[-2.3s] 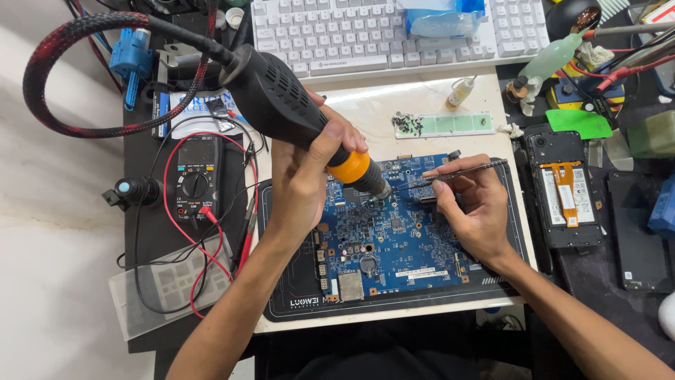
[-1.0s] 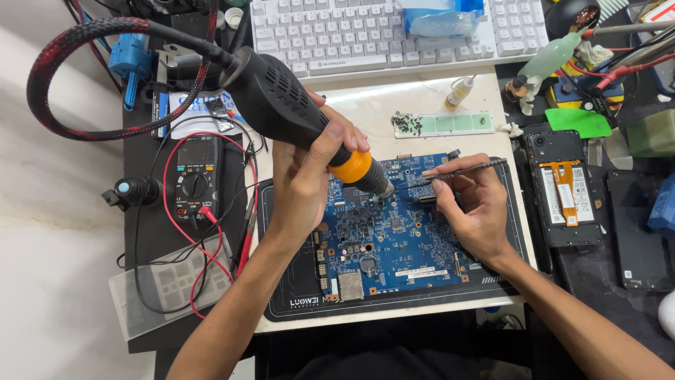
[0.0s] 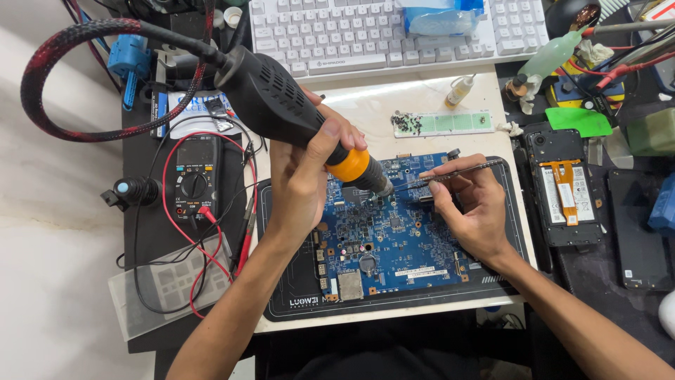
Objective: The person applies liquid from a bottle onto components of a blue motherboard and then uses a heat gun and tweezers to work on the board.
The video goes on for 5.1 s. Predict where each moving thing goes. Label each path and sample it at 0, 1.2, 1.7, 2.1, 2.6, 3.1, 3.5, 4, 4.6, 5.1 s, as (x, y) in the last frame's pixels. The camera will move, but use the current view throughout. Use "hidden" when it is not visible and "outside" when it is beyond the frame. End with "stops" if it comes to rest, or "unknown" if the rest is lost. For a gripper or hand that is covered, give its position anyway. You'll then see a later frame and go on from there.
metal tweezers: (452, 173) (436, 179) stops

